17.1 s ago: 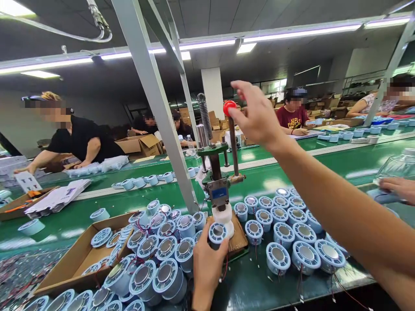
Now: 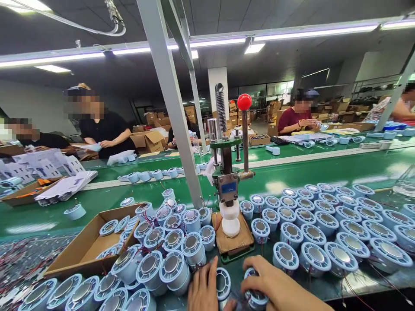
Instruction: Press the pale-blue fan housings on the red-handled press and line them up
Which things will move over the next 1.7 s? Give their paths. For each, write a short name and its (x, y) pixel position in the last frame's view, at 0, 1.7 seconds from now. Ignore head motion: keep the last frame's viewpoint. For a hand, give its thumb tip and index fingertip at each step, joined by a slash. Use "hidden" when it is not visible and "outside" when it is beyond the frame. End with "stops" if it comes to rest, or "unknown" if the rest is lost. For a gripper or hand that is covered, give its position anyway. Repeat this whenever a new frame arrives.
pale-blue fan housing: (222, 286) (225, 252)
left hand: (222, 301)/(214, 260) (234, 261)/(223, 240)
right hand: outside/(242, 301) (264, 229)/(252, 202)

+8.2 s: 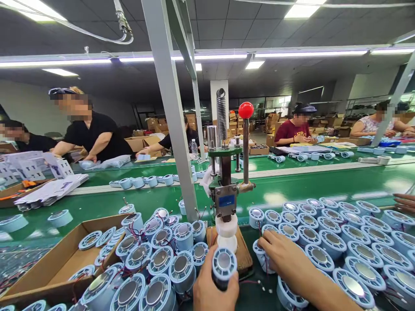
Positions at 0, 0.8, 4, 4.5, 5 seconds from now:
pale-blue fan housing: (224, 266) (226, 239) hidden hidden hidden
left hand: (225, 268)/(214, 244) (235, 246)/(220, 223) unknown
right hand: (276, 260)/(261, 253) (249, 94)/(236, 107) outside/(243, 310) unknown

